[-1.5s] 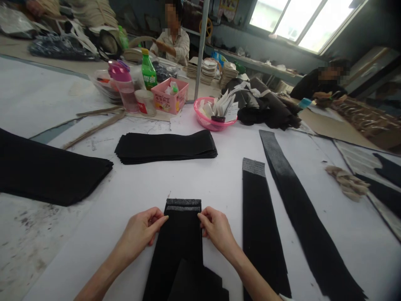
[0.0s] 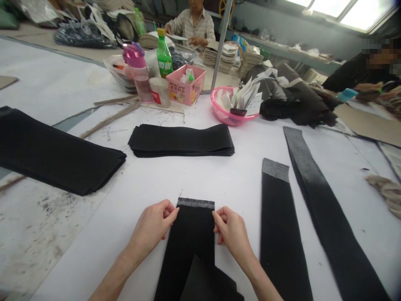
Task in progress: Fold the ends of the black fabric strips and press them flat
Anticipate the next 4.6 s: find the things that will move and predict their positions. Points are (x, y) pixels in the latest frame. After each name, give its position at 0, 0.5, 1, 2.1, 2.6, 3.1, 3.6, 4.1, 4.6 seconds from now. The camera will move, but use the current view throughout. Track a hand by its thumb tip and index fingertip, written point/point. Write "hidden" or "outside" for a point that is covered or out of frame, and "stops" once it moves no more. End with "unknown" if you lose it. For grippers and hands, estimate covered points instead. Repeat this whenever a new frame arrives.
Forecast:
left hand: (179, 209)/(173, 220) (180, 210)/(174, 220) (179, 210)/(173, 220) (180, 216)/(194, 205) (180, 216)/(190, 206) (178, 215)/(186, 210) (181, 210)/(181, 213) (181, 206)/(186, 202) (181, 207)/(184, 206)
right hand: (215, 213)/(216, 222) (216, 214)/(216, 221) (215, 213)/(216, 221) (215, 214)/(215, 213) (212, 217)/(206, 206) (215, 217)/(208, 211) (191, 206)/(193, 204) (192, 203)/(193, 202) (191, 208)/(189, 205)

